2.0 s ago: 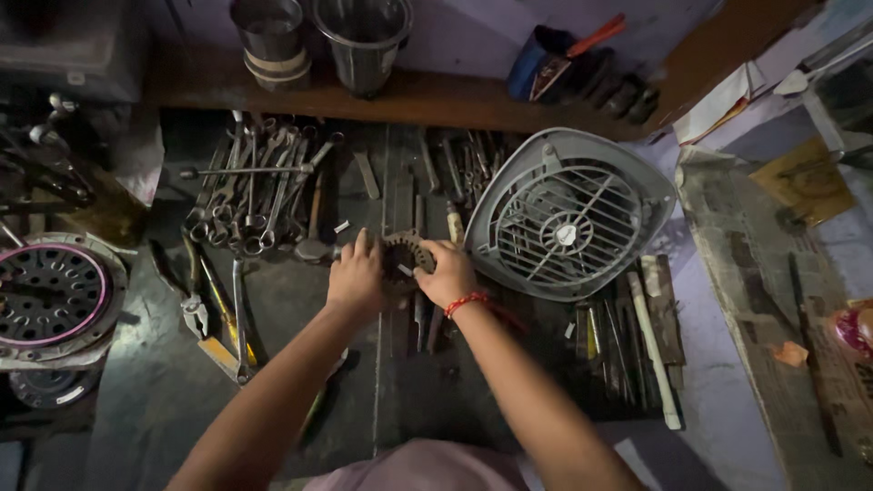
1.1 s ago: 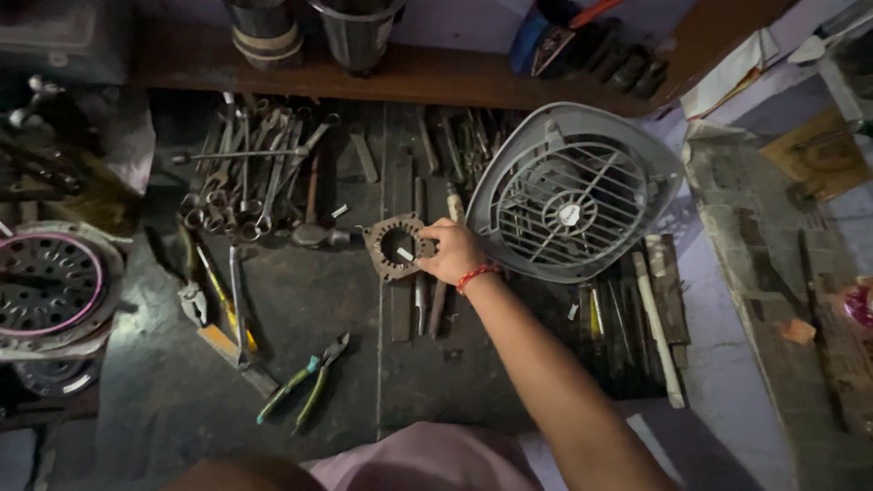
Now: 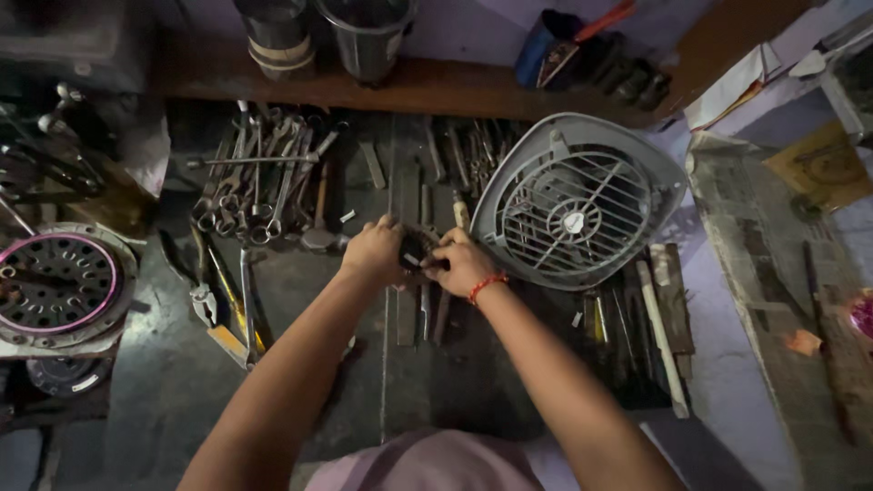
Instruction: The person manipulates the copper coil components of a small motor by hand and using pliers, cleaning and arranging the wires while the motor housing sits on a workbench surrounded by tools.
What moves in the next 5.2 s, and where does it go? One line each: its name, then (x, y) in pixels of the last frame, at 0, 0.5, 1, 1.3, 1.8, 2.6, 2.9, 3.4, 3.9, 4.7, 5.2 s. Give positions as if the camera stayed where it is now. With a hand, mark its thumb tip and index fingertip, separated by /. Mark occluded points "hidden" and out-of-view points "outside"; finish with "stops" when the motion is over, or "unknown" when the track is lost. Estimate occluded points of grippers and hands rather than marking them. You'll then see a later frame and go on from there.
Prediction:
red-handled cutting pliers: (509, 305) (509, 305) (509, 305) (509, 305) (509, 305) (509, 305) (509, 305) (476, 295) (483, 303) (480, 297) (460, 293)
left hand: (399, 287)/(401, 230) (396, 291)/(396, 228) (393, 292)/(394, 231) (395, 293)/(397, 227) (396, 294)/(395, 229) (398, 296)/(396, 233) (396, 294)/(394, 233) (397, 296)/(392, 233) (407, 282)/(420, 245) (450, 255)/(439, 246) (439, 244)/(431, 226)
right hand: (427, 273)/(430, 258) (426, 272)/(426, 263) (424, 270)/(427, 261) (425, 274)/(425, 264) (426, 272)/(429, 261) (420, 270)/(427, 259) (421, 271)/(428, 258) (467, 311)/(474, 279) (488, 323)/(495, 288) (482, 335)/(466, 308) (460, 328)/(450, 301)

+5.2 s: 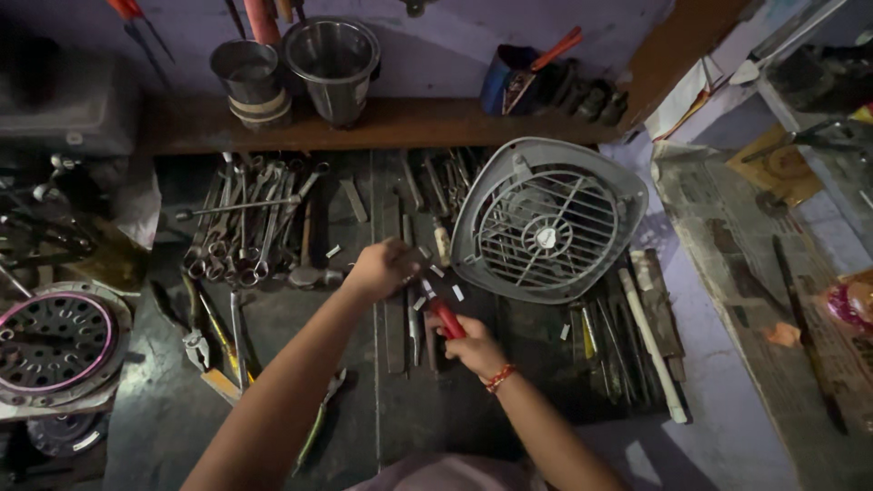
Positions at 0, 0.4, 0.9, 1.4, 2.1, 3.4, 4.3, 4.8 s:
slotted metal motor stator core: (402, 265) (398, 262) (398, 265) (406, 263) (394, 267) (406, 299) (393, 281) (392, 280)
red-handled cutting pliers: (443, 314) (435, 314) (434, 323) (432, 305) (457, 286) (466, 304) stops
left hand: (415, 268)/(407, 252) (413, 266)/(405, 251) (413, 264)/(406, 253) (414, 260)/(400, 251) (401, 255)/(385, 252) (391, 341)/(392, 286) (383, 314)/(382, 284) (384, 314)/(380, 295)
right hand: (446, 348)/(434, 322) (436, 346)/(423, 315) (446, 348)/(422, 311) (427, 340)/(422, 323) (449, 313)/(454, 291) (433, 324)/(433, 309) (402, 308)/(401, 296) (395, 304)/(401, 297)

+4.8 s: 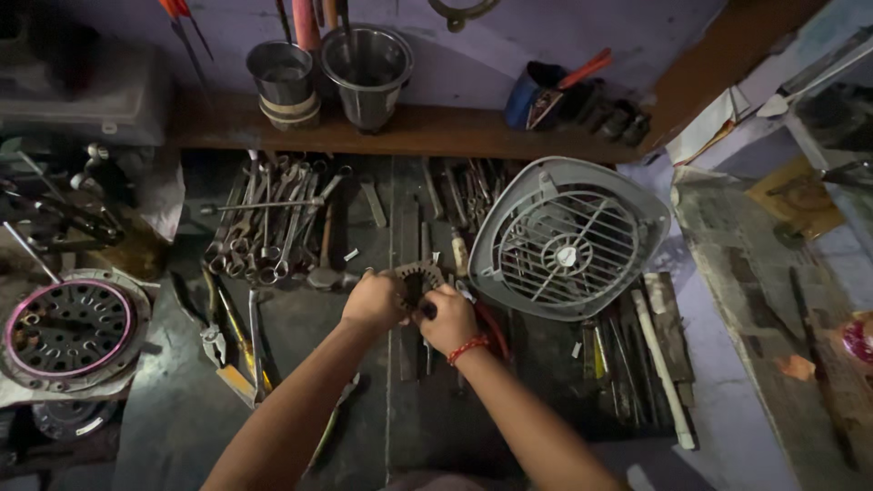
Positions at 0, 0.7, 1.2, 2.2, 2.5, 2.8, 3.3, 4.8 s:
right hand: (417, 312)/(424, 305) (405, 317)/(425, 307) (417, 310)/(427, 304) (422, 308)/(431, 304) (420, 304)/(435, 303) (419, 305)/(434, 305) (419, 305)/(435, 308) (423, 295)/(431, 292)

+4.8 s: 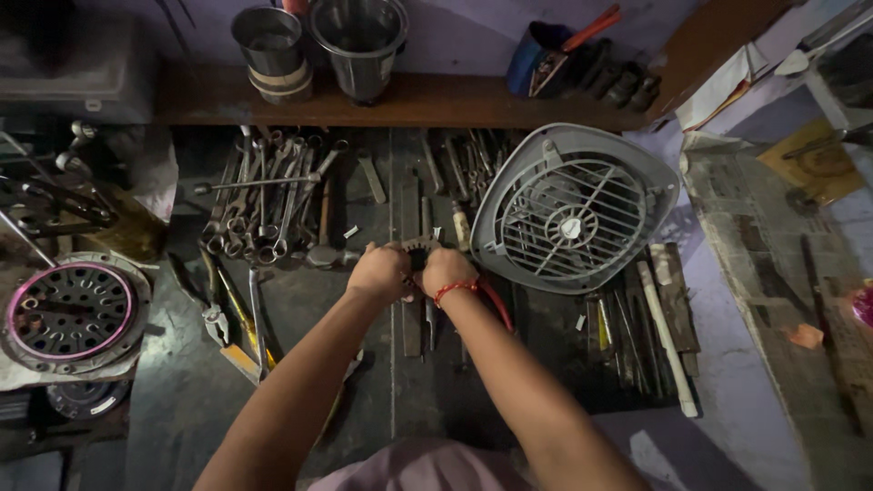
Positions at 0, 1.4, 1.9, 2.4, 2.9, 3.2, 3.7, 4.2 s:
right hand: (425, 270)/(433, 268) (431, 270)/(438, 272) (427, 279)/(428, 270) (419, 310)/(417, 288) (436, 285)/(418, 269) (434, 290)/(426, 275) (421, 285)/(427, 271) (423, 268)/(437, 248)

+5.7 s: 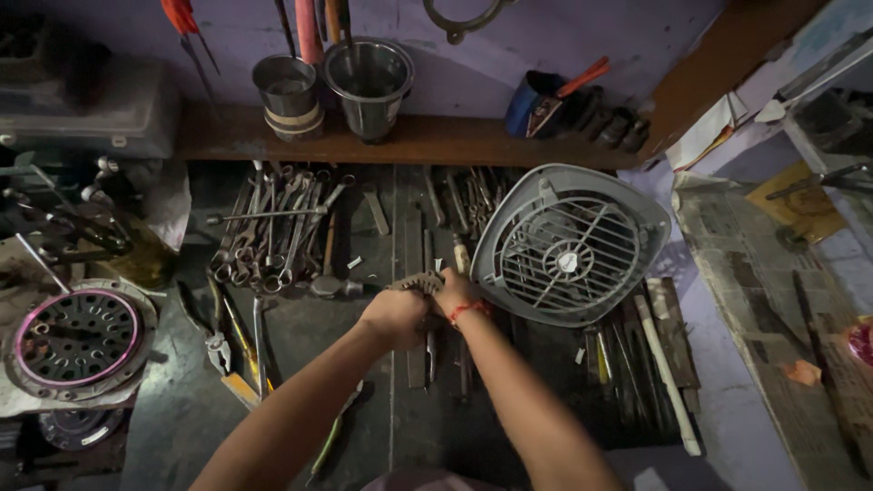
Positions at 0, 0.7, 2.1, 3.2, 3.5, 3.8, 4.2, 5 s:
left hand: (417, 336)/(416, 320) (407, 328)/(417, 312) (416, 334)/(410, 313) (410, 333)/(406, 318) (410, 331)/(403, 321) (420, 326)/(418, 313) (422, 331)/(419, 314) (419, 259)/(408, 262)
right hand: (430, 289)/(443, 272) (435, 320)/(435, 305) (429, 325)/(432, 306) (417, 321)/(427, 310) (419, 310)/(428, 300) (431, 311)/(429, 296) (448, 320)/(452, 290) (429, 283)/(429, 292)

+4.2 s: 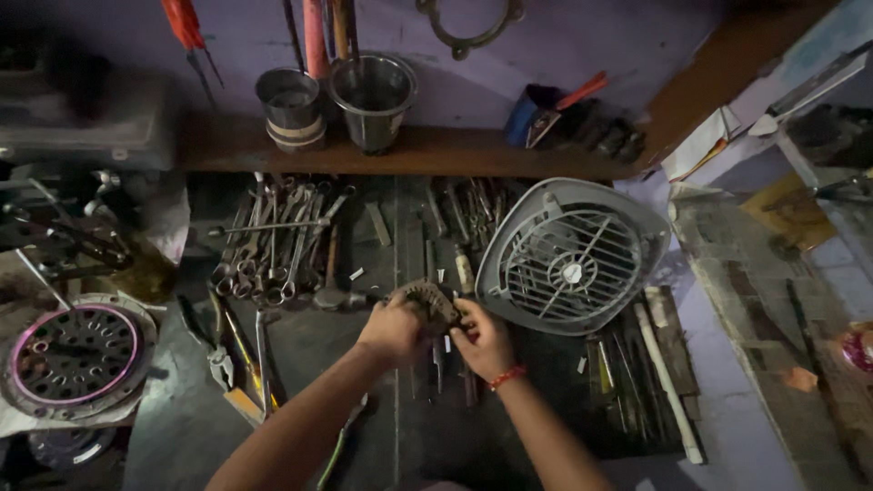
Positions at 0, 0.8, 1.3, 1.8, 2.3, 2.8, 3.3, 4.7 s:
slotted metal motor stator core: (427, 307) (429, 296) (438, 291) (430, 290) (425, 294) (428, 293) (410, 295) (426, 291)
left hand: (428, 344)/(424, 327) (423, 272)/(413, 275) (448, 277)/(436, 283) (433, 269)/(425, 272) (428, 274)/(424, 275) (440, 283)/(433, 277) (410, 271)/(400, 277) (424, 276)/(409, 281)
right hand: (454, 333)/(457, 302) (433, 295)/(433, 304) (434, 300)/(436, 292) (420, 295)/(426, 291) (429, 288)/(419, 295) (417, 286)/(406, 294) (466, 284)/(459, 290) (431, 291)/(433, 275)

